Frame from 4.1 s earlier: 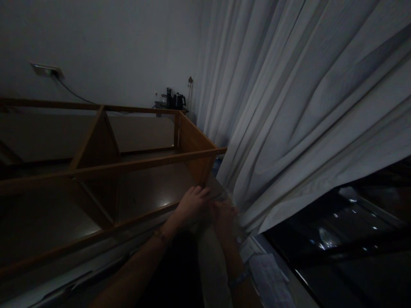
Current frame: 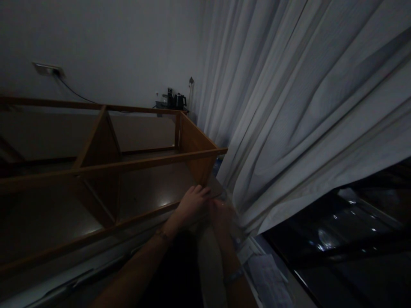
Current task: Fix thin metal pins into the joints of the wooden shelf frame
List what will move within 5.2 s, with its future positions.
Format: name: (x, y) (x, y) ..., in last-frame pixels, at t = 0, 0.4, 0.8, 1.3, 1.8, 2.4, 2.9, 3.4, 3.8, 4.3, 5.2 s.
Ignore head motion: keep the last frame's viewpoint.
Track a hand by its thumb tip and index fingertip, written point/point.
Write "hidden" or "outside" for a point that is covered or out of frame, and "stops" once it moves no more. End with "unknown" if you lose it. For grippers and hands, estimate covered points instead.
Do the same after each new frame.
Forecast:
left hand: (207, 205)/(209, 197) (207, 204)/(209, 196) (208, 204)/(209, 196) (207, 202)/(207, 193) (204, 200)/(200, 191) (205, 200)/(202, 191) (205, 199)/(203, 190) (205, 200)/(203, 190) (205, 199)/(203, 190) (202, 217)/(204, 207) (135, 254)/(147, 261)
right hand: (211, 200)/(210, 205) (210, 201)/(212, 205) (211, 204)/(213, 209) (206, 207)/(210, 208) (204, 206)/(208, 209) (204, 205)/(207, 210) (202, 205)/(205, 207) (204, 204)/(206, 203) (205, 202)/(206, 202) (217, 227)/(207, 227) (158, 206)/(162, 210)

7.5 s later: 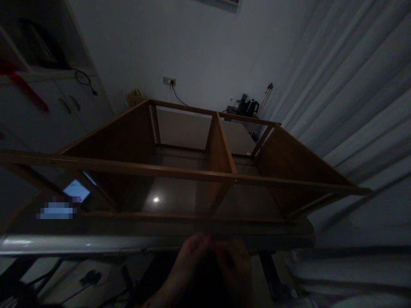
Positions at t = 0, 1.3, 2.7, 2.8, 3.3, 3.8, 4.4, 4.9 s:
left hand: (212, 239)/(209, 249) (197, 239)/(198, 234) (203, 244)/(204, 242) (202, 243)/(205, 243) (200, 235)/(204, 240) (222, 234)/(227, 239) (218, 237)/(227, 243) (221, 249)/(233, 244)
right hand: (220, 247)/(216, 248) (249, 210)/(248, 213) (235, 178)/(256, 168) (239, 179)/(256, 170) (247, 208)/(252, 196) (237, 241)/(231, 239) (234, 241)/(229, 240) (244, 260)/(234, 260)

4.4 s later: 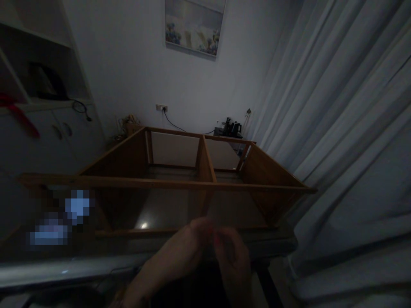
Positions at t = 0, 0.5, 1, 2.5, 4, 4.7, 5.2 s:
left hand: (206, 238)/(214, 244) (208, 247)/(218, 243) (205, 258)/(215, 249) (203, 197)/(217, 179) (202, 192)/(217, 176) (205, 200)/(217, 177) (202, 192)/(218, 179)
right hand: (217, 236)/(214, 237) (223, 247)/(217, 251) (229, 267)/(219, 276) (218, 207)/(212, 210) (218, 204)/(213, 207) (225, 204)/(218, 204) (220, 204)/(219, 209)

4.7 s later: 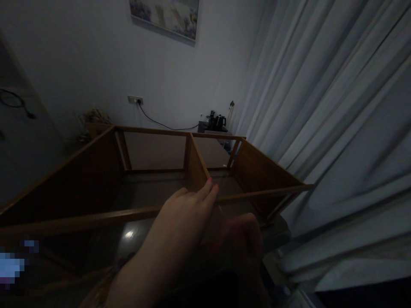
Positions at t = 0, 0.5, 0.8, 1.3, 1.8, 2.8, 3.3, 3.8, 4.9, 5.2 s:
left hand: (204, 219)/(215, 187) (200, 210)/(216, 189) (200, 212)/(215, 187) (207, 211)/(215, 188) (206, 212)/(216, 188) (206, 213)/(216, 189) (208, 214)/(214, 187) (207, 212)/(215, 189) (205, 211)/(214, 190) (204, 209)/(214, 188)
right hand: (235, 229)/(226, 228) (227, 227)/(226, 233) (228, 220)/(230, 248) (223, 227)/(226, 234) (225, 237)/(218, 230) (230, 231)/(229, 228) (226, 225)/(227, 252) (227, 236)/(225, 227) (236, 223)/(228, 217) (235, 228)/(232, 218)

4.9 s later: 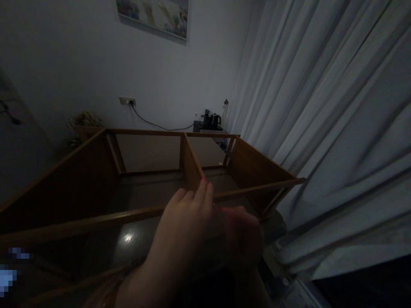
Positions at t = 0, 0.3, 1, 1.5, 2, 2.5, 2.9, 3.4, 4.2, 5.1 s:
right hand: (230, 219)/(222, 213) (230, 223)/(226, 215) (226, 220)/(226, 242) (223, 229)/(222, 222) (214, 225)/(217, 228) (226, 223)/(219, 222) (231, 227)/(221, 223) (227, 221)/(229, 237) (225, 233)/(221, 230) (229, 223)/(225, 217)

